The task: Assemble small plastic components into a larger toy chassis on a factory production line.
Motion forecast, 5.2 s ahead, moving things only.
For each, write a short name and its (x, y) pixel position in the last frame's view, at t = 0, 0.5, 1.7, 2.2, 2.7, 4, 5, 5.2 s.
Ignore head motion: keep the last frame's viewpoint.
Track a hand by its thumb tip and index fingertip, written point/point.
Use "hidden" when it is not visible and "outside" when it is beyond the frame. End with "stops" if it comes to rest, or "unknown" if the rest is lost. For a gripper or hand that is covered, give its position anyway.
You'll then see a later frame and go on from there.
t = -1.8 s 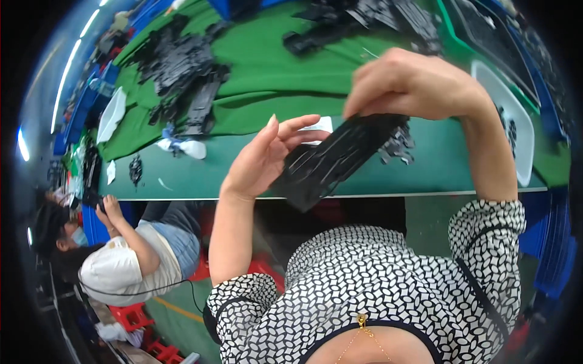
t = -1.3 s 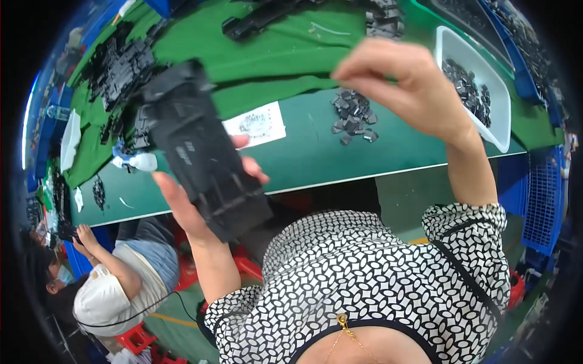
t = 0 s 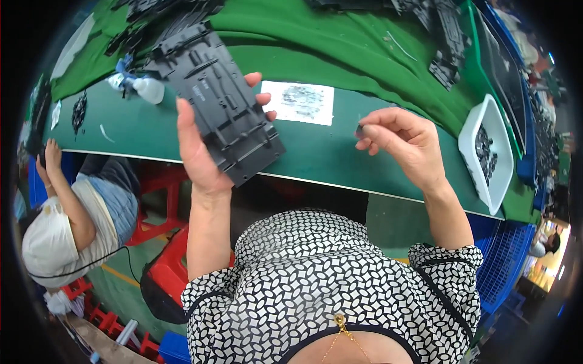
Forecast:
black toy car chassis: (219, 102) (221, 104) hidden hidden hidden (219, 113) (201, 103) (205, 98)
small black plastic piece: (360, 132) (315, 92) (312, 93) (307, 90) (312, 96) (299, 146) hidden hidden
right hand: (369, 129)/(361, 125) (328, 96)/(323, 88) (323, 93)/(324, 86) (323, 95)/(323, 90) (326, 101)/(329, 98) (330, 164)/(324, 151) (404, 121)/(403, 110) (404, 115)/(401, 106)

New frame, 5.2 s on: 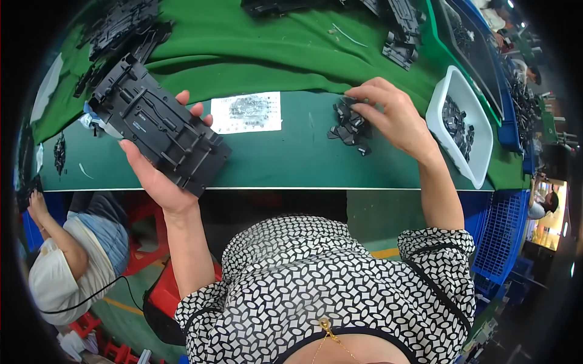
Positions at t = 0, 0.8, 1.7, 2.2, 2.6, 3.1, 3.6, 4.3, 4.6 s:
small black plastic piece: hidden (344, 108) (300, 85) (251, 96) (253, 98) (263, 99) (263, 100) (259, 100) (267, 96)
left hand: (117, 150)/(158, 94) (121, 148)/(163, 97) (120, 142)/(173, 92) stops
right hand: (361, 104)/(356, 95) (356, 110)/(351, 104) (308, 87)/(303, 78) (260, 92)/(264, 87) (262, 96)/(263, 92) (271, 98)/(273, 94) (276, 101)/(278, 98) (275, 102)/(278, 98) (280, 99)/(283, 95)

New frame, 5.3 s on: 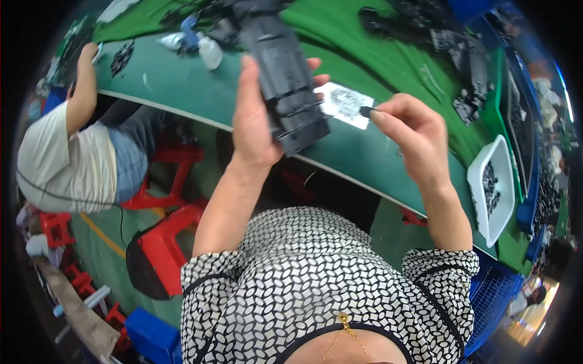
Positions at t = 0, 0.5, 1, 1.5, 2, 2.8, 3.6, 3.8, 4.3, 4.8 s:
black toy car chassis: (282, 77) (314, 81) (321, 83) (328, 79) (332, 82) (293, 70) (269, 61) (283, 61) (269, 24) outside
small black plastic piece: (365, 112) (321, 152) (316, 155) (316, 155) (318, 156) (319, 151) (314, 147) hidden hidden hidden
left hand: (238, 59)/(299, 52) (265, 54)/(328, 61) (275, 56)/(332, 60) (278, 59)/(339, 60) (288, 60)/(343, 60) (303, 117)/(314, 44) (279, 97)/(301, 37) (251, 65)/(312, 45) (256, 14)/(298, 0) outside
right hand: (376, 120)/(378, 118) (343, 164)/(338, 152) (341, 163)/(329, 154) (344, 171)/(332, 154) (346, 175)/(336, 157) (334, 154)/(322, 169) (328, 148)/(319, 166) (346, 160)/(334, 171) (362, 161)/(352, 164) (348, 180)/(346, 175)

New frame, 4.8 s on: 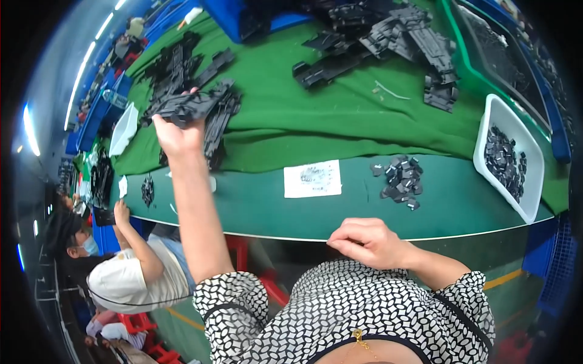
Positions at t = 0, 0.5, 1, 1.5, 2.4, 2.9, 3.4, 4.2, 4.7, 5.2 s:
black toy car chassis: (193, 105) (214, 127) stops
black toy car chassis: (330, 68) (330, 68) (349, 68) (326, 90) (348, 93) stops
black toy car chassis: hidden hidden hidden hidden hidden hidden hidden (262, 30) (314, 19) (384, 32)
left hand: (157, 111)/(176, 92) (284, 53)/(265, 44) (334, 83)/(323, 75) (275, 108)/(296, 112) (290, 130)/(274, 110) (253, 167)/(260, 152) (275, 186)/(269, 168) (297, 216)/(290, 186) (296, 219)/(291, 192) (298, 222)/(292, 194)
right hand: (336, 247)/(334, 243) (335, 250)/(335, 246) (332, 251)/(332, 246) (333, 248)/(333, 244) (336, 235)/(336, 232) (358, 169)/(343, 152) (381, 76)/(380, 72) (259, 24)/(278, 28) (323, 13)/(324, 8) outside

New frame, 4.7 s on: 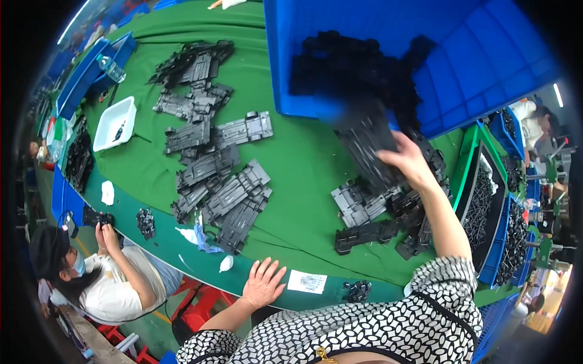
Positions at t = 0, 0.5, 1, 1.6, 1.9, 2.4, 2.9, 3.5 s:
black toy car chassis: (369, 146) (409, 191) hidden hidden hidden hidden hidden hidden
black toy car chassis: hidden hidden hidden hidden (424, 106) (451, 150) (433, 191) hidden
right hand: (381, 155)/(383, 134) (413, 136)/(414, 128) (369, 106)/(370, 79) (394, 98)/(390, 83) (421, 115)/(425, 104) (464, 166)/(468, 159) (429, 212)/(438, 194) (337, 96)/(322, 72)

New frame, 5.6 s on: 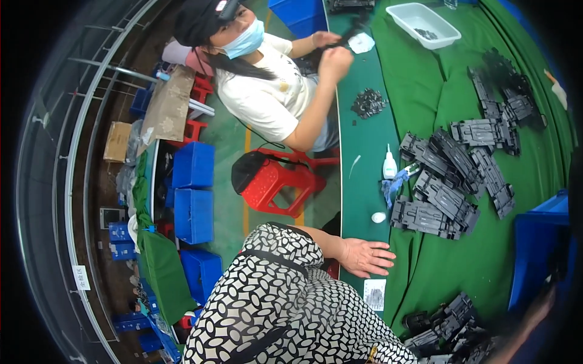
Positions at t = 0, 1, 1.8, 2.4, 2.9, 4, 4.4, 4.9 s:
black toy car chassis: (535, 307) (535, 307) (537, 305) (540, 299) (520, 352) hidden hidden hidden
black toy car chassis: hidden hidden hidden hidden hidden (534, 306) (547, 291) (555, 249)
left hand: (366, 277)/(385, 273) (354, 265)/(373, 263) (351, 264)/(371, 262) (351, 267)/(370, 264) (353, 259)/(372, 258) (352, 262)/(370, 261) (348, 263)/(367, 261) (346, 264)/(365, 262)

